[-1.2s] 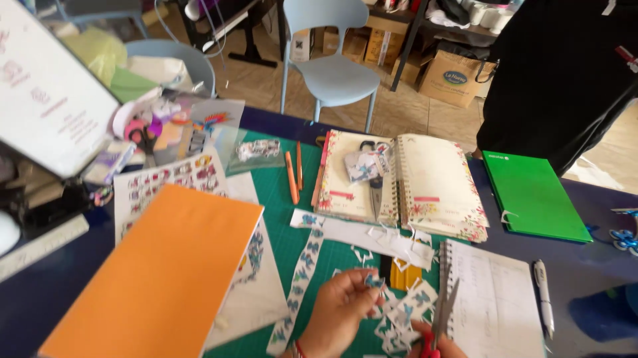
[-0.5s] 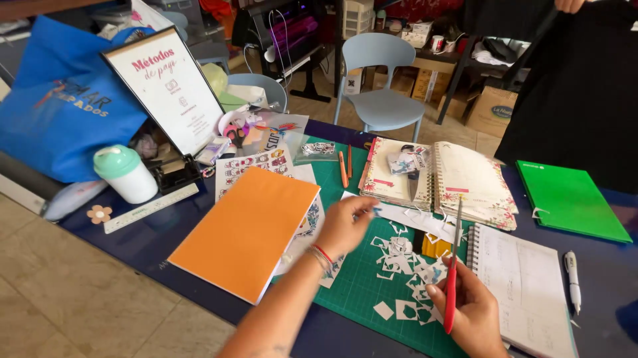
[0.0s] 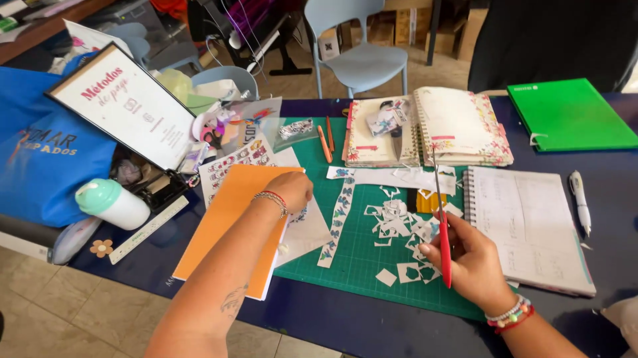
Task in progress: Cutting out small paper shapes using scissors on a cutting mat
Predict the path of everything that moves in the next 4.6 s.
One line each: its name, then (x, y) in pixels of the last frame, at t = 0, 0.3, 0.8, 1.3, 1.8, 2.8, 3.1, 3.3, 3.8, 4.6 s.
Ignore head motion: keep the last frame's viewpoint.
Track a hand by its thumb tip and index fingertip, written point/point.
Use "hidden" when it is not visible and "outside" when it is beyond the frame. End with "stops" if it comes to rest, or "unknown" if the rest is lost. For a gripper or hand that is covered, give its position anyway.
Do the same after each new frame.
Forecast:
red-handled scissors: (443, 221) (461, 212) (533, 191) (521, 191) (442, 225) (428, 229) (429, 228) (428, 228) (434, 227) (429, 228)
short paper strip with blue figures: (428, 230) (428, 230) (428, 230) (444, 221) (384, 174) (421, 195) (422, 193) (423, 195) (421, 196) (403, 195)
left hand: (296, 197)/(307, 202) (300, 196)/(307, 202) (326, 203)/(327, 202) (439, 233)/(431, 224) (375, 189)/(379, 169) (406, 212)/(405, 202) (406, 211)/(407, 200) (405, 211)/(406, 198) (399, 205)/(402, 194) (398, 205)/(403, 196)
right hand: (423, 251)/(436, 215) (438, 241)/(448, 209) (503, 201)/(507, 190) (494, 203)/(496, 191) (441, 250)/(427, 230) (424, 255)/(414, 234) (424, 254)/(416, 239) (425, 254)/(417, 241) (435, 253)/(425, 240) (427, 258)/(418, 235)

